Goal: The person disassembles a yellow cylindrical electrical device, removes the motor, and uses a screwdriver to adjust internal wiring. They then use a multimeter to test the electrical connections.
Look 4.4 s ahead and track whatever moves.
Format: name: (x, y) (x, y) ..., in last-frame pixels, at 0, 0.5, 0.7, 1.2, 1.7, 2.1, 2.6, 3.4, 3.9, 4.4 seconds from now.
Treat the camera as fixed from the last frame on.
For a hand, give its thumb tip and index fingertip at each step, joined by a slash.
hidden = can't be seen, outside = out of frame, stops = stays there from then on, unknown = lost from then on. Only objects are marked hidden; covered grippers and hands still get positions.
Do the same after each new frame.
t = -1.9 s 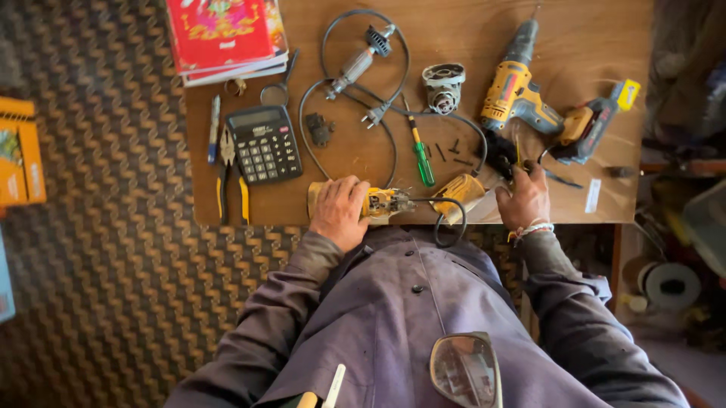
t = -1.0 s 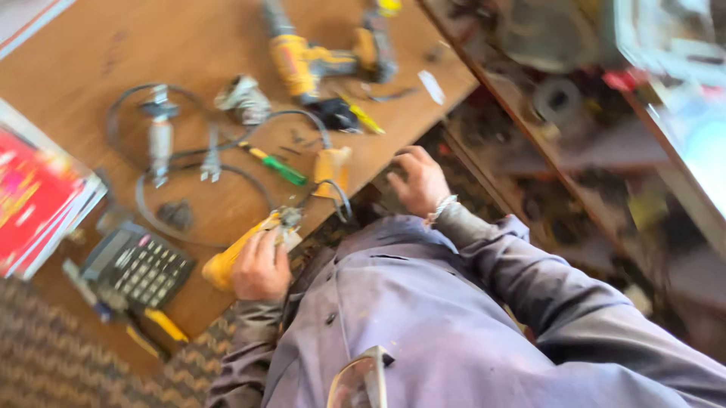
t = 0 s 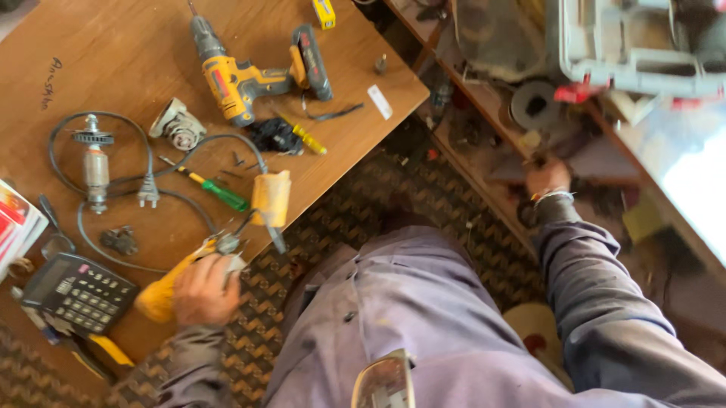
orange digital multimeter: hidden hidden hidden hidden hidden (553, 183) (319, 292) outside outside outside
red and black test leads: hidden hidden hidden hidden hidden hidden (335, 318) outside outside outside
left hand: (234, 272)/(228, 256) (278, 373)/(243, 354) (304, 386)/(275, 373) (303, 375)/(280, 363) (305, 374)/(287, 363) (302, 367)/(293, 350) outside/(225, 391) outside outside outside
right hand: (526, 155)/(538, 148) (514, 54)/(521, 42) (515, 48)/(522, 34) (552, 49)/(562, 24) (576, 81)/(590, 50) (546, 207)/(549, 171) (353, 340)/(328, 302) outside outside outside/(100, 402)

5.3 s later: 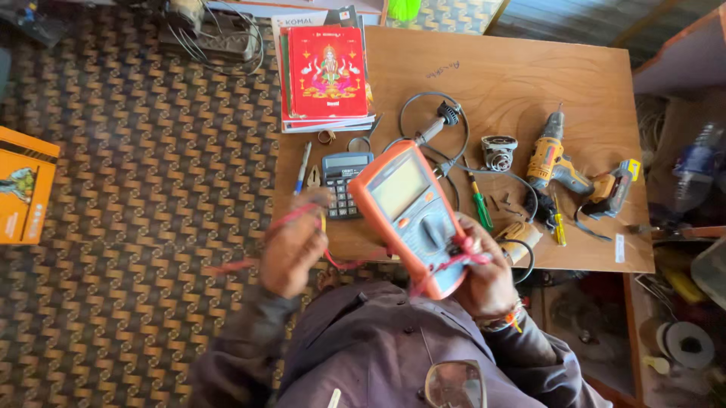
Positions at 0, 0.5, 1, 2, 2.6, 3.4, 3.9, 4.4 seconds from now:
orange digital multimeter: (413, 219) (399, 203) (415, 199) (376, 188) (410, 151) (414, 162) (387, 186) (352, 198)
red and black test leads: (297, 221) (415, 261) (416, 260) (403, 241) (271, 230) (373, 231) (317, 193) (375, 263)
left hand: (317, 239)/(316, 202) (337, 194)/(388, 165) (364, 175)/(410, 172) (315, 170)/(364, 144) (259, 231)/(254, 219) (427, 204)/(404, 179) (336, 173)/(337, 180) (303, 184)/(327, 170)
right hand: (471, 242)/(448, 220) (447, 240)/(452, 215) (431, 232)/(442, 214) (419, 208)/(412, 200) (445, 190)/(421, 178) (459, 197)/(417, 207) (440, 212)/(416, 210) (394, 234)/(378, 202)

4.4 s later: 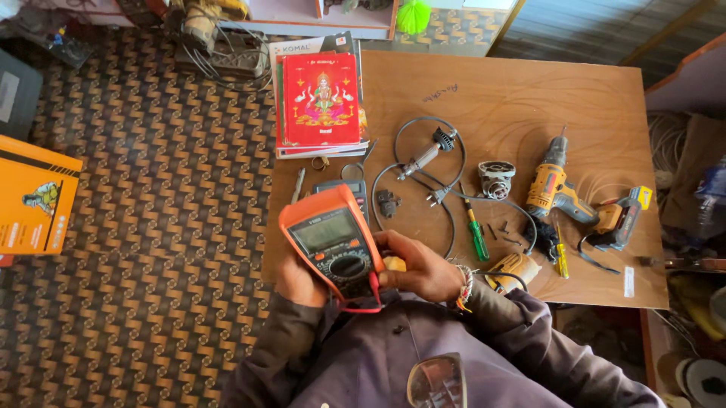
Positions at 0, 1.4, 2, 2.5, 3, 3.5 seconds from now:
orange digital multimeter: (335, 244) (392, 156) (397, 149) (397, 155) stops
red and black test leads: (361, 307) (273, 280) (289, 273) (293, 275) (347, 284) (307, 322)
left hand: (285, 228)/(311, 212) (258, 301)/(253, 269) (281, 292)/(275, 262) (285, 288)/(279, 258) (343, 292)/(363, 265) (336, 344)/(335, 320)
right hand: (377, 281)/(362, 245) (402, 145)/(391, 145) (408, 138)/(397, 133) (404, 149)/(398, 138) (406, 267)/(396, 223) (346, 321)/(327, 294)

